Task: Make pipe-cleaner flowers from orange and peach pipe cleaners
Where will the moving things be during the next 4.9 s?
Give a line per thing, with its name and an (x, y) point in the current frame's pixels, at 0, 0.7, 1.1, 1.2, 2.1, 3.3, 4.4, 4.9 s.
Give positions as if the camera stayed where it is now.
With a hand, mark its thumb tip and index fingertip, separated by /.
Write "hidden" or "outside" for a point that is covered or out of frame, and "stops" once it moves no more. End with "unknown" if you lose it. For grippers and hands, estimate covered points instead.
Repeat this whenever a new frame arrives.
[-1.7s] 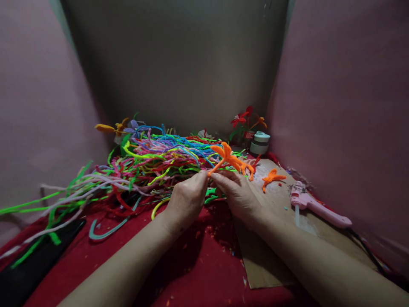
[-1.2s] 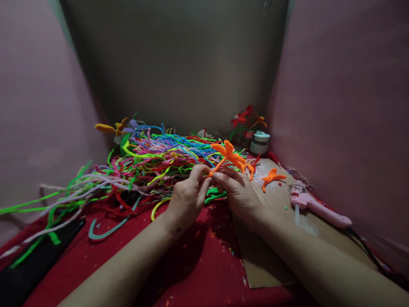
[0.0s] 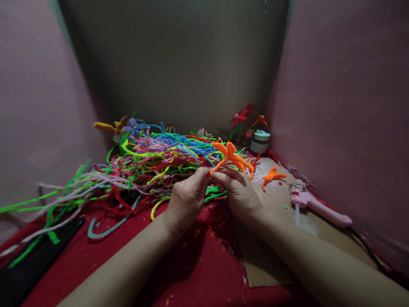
left hand: (209, 181)/(214, 178) (209, 180)/(212, 177) (213, 173)/(213, 176) (212, 173)/(212, 176) (213, 179)/(214, 179) (214, 176)/(216, 183) (213, 174)/(214, 181) (215, 177)/(216, 185)
right hand: (213, 175)/(213, 177) (213, 173)/(210, 175) (216, 171)/(210, 170) (216, 171)/(208, 170) (215, 174)/(213, 173) (214, 174)/(210, 171) stops

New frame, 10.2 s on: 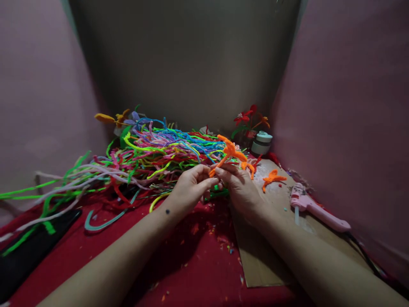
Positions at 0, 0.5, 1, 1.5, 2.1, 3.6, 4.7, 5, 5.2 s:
orange pipe-cleaner flower: (229, 153) (230, 155) (228, 151) (231, 152) (231, 157) (231, 149) (229, 150) (250, 139) (258, 135)
left hand: (218, 179)/(217, 178) (209, 175)/(211, 182) (214, 172)/(215, 180) (211, 167)/(216, 181) (208, 181)/(211, 184) (216, 176)/(215, 187) (216, 178)/(215, 187) (207, 178)/(208, 181) (208, 187)/(210, 189)
right hand: (217, 171)/(212, 171) (212, 174)/(207, 171) (214, 172)/(205, 167) (217, 170)/(209, 170) (213, 172)/(207, 173) (214, 171)/(206, 171) (217, 170)/(212, 167) (235, 155)/(232, 155) (241, 151)/(237, 150)

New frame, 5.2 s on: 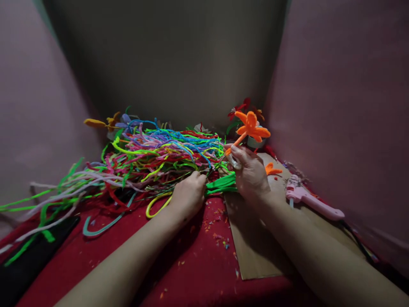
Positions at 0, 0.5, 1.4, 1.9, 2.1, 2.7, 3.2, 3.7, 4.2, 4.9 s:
orange pipe-cleaner flower: (248, 130) (253, 126) (217, 146) (218, 147) (218, 148) (220, 149) (221, 148) (222, 150) (224, 150) (221, 147)
green pipe-cleaner leaf: (220, 182) (215, 168) (207, 150) (206, 149) (206, 150) (207, 149) (210, 147) stops
left hand: (203, 186)/(206, 187) (205, 183)/(203, 188) (209, 174)/(207, 178) (206, 171)/(200, 178) (206, 174)/(205, 179) (203, 179)/(208, 176) (204, 178)/(210, 170) (203, 174)/(207, 173) (204, 174)/(205, 181) (204, 173)/(204, 185)
right hand: (231, 148)/(228, 147) (235, 146)/(227, 146) (207, 168)/(207, 175) (206, 169)/(204, 175) (205, 170)/(206, 175) (205, 170)/(201, 171) (208, 170)/(202, 167) (203, 173)/(197, 174) (204, 170)/(198, 169) (205, 170)/(200, 164)

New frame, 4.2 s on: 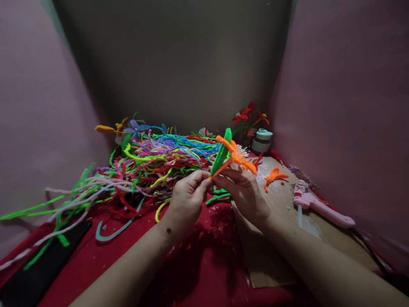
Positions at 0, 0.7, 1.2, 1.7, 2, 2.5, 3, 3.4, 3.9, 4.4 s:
green pipe-cleaner leaf: (222, 153) (221, 155) (223, 156) (221, 155) (223, 156) (224, 157) (230, 156) (233, 156) (236, 160) (240, 161)
left hand: (214, 181)/(214, 188) (214, 180)/(214, 192) (217, 180)/(214, 191) (214, 180)/(210, 191) (215, 182)/(212, 193) (214, 180)/(209, 189) (214, 188)/(211, 196) (215, 181)/(213, 192) (213, 182)/(212, 194) (214, 185)/(212, 199)

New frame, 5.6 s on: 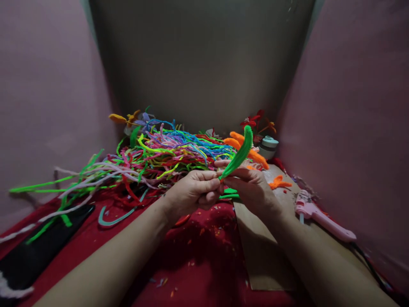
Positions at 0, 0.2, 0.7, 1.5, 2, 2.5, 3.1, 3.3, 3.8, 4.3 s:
green pipe-cleaner leaf: (240, 156) (242, 157) (235, 154) (236, 153) (228, 155) (235, 156) (238, 158) (238, 158) (241, 159) (242, 154)
left hand: (224, 181)/(219, 192) (223, 186)/(219, 196) (220, 181)/(220, 189) (218, 178)/(214, 190) (223, 179)/(225, 188) (225, 182)/(225, 182) (222, 177)/(221, 187) (227, 178)/(224, 188) (228, 182)/(225, 189) (229, 184)/(228, 193)

